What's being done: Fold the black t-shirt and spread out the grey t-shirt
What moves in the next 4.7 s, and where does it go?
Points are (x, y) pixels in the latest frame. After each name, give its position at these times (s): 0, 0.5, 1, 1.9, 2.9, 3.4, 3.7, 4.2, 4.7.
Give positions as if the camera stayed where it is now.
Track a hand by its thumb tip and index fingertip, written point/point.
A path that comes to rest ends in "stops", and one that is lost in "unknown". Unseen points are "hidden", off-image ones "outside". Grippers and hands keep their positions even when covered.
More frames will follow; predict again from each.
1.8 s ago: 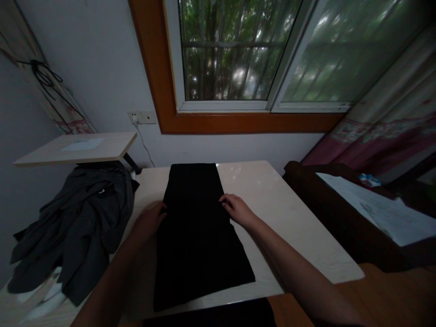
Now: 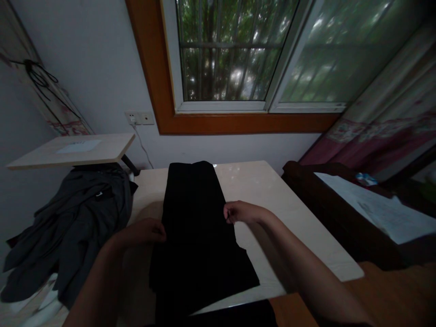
left hand: (164, 240)/(164, 242) (164, 210)/(168, 209) (189, 190)/(192, 181) (178, 181)/(177, 173) (171, 208)/(168, 195) (171, 196)/(168, 187) (171, 185)/(168, 179) (171, 204)/(169, 191) (166, 209)/(165, 197)
right hand: (230, 224)/(227, 220) (224, 210)/(224, 210) (200, 191)/(195, 183) (217, 172)/(219, 167) (224, 200)/(220, 201) (222, 188)/(216, 186) (218, 178)/(214, 177) (217, 189)/(214, 187) (219, 192)/(216, 190)

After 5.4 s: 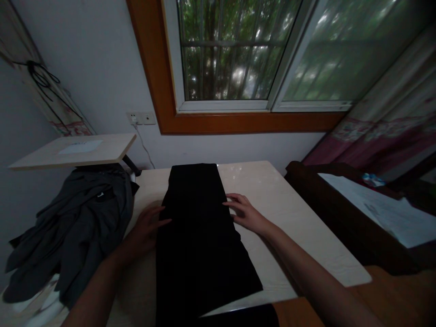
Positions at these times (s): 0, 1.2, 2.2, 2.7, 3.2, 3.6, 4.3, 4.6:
black t-shirt: (200, 235) (195, 201) (197, 217) (197, 212) (197, 215) (200, 240) (199, 230) (197, 222)
left hand: (161, 234)/(171, 221) (170, 204)/(172, 202) (172, 224)/(160, 203) (169, 208)/(163, 194) (167, 218)/(167, 200) (162, 248)/(171, 220) (162, 206)/(162, 187) (168, 192)/(163, 184)
right hand: (233, 215)/(223, 205) (222, 199)/(225, 204) (225, 212)/(224, 203) (226, 201)/(226, 187) (227, 209)/(225, 195) (237, 237)/(223, 212) (233, 194)/(229, 185) (223, 182)/(224, 175)

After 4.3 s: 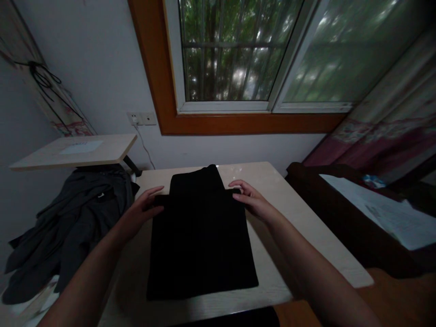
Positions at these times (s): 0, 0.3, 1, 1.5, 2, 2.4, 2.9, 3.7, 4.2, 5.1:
black t-shirt: (200, 232) (198, 223) (199, 223) (199, 224) (199, 238) (199, 237) (199, 237) (198, 232) (198, 224) (198, 220)
left hand: (163, 207)/(163, 188) (169, 193)/(164, 185) (172, 207)/(169, 191) (172, 208)/(169, 192) (169, 214)/(173, 199) (170, 213)/(170, 197) (168, 208)/(165, 193) (165, 198)/(166, 191) (174, 190)/(173, 185) (171, 191)/(163, 181)
right hand: (234, 196)/(230, 187) (224, 184)/(225, 176) (225, 197)/(223, 187) (226, 200)/(221, 189) (229, 211)/(223, 205) (229, 206)/(223, 200) (232, 199)/(229, 200) (229, 186)/(223, 183) (221, 179)/(217, 180) (219, 179)/(216, 173)

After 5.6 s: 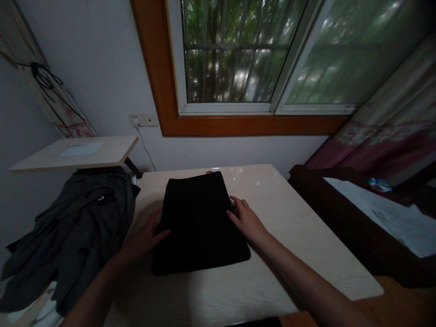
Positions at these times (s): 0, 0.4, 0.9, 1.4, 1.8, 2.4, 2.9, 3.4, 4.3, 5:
black t-shirt: (200, 224) (198, 211) (196, 194) (197, 195) (197, 195) (197, 198) stops
left hand: (169, 230)/(162, 207) (173, 217)/(167, 195) (169, 202)/(163, 189) (168, 224)/(162, 204) (170, 226)/(164, 203) (167, 225)/(165, 209) (167, 216)/(170, 205) (188, 208)/(188, 195) (157, 211)/(166, 199) (157, 215)/(170, 211)
right hand: (229, 212)/(228, 196) (227, 202)/(225, 189) (225, 191)/(226, 182) (229, 218)/(227, 204) (233, 215)/(230, 205) (238, 220)/(233, 222) (231, 208)/(224, 204) (199, 206)/(200, 193) (234, 203)/(229, 195) (229, 210)/(227, 197)

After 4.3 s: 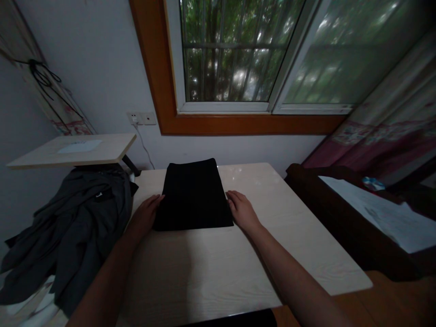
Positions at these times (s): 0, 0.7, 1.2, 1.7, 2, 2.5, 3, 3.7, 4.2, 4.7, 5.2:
black t-shirt: (193, 196) (193, 196) (195, 205) (195, 210) (195, 211) (197, 228) (199, 240) stops
left hand: (154, 208)/(164, 196) (155, 212)/(168, 208) (157, 222)/(168, 219) (158, 217)/(163, 204) (169, 214)/(162, 194) (167, 224)/(170, 206) (168, 228)/(173, 209) (186, 209)/(189, 196) (183, 202)/(182, 190) (164, 204)/(164, 193) (168, 204)/(162, 191)
right hand: (230, 201)/(226, 193) (225, 207)/(224, 194) (231, 215)/(229, 202) (229, 203)/(227, 193) (227, 205)/(227, 194) (230, 212)/(226, 203) (230, 220)/(227, 212) (201, 208)/(195, 194) (204, 195)/(202, 185) (223, 194)/(222, 183) (225, 200)/(225, 198)

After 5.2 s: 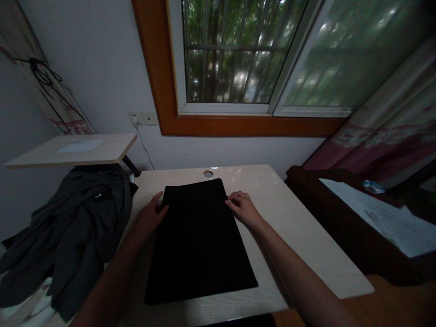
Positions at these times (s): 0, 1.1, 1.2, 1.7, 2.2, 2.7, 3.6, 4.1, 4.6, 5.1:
black t-shirt: (198, 241) (198, 236) (197, 225) (196, 172) (194, 210) stops
right hand: (226, 202)/(226, 200) (220, 198)/(223, 182) (220, 190)/(224, 175) (231, 170)/(247, 146) (234, 220)/(220, 213) (231, 230)/(229, 229) (226, 248)/(224, 237) (235, 239)/(226, 237) (232, 246)/(233, 244) (213, 212)/(207, 202)

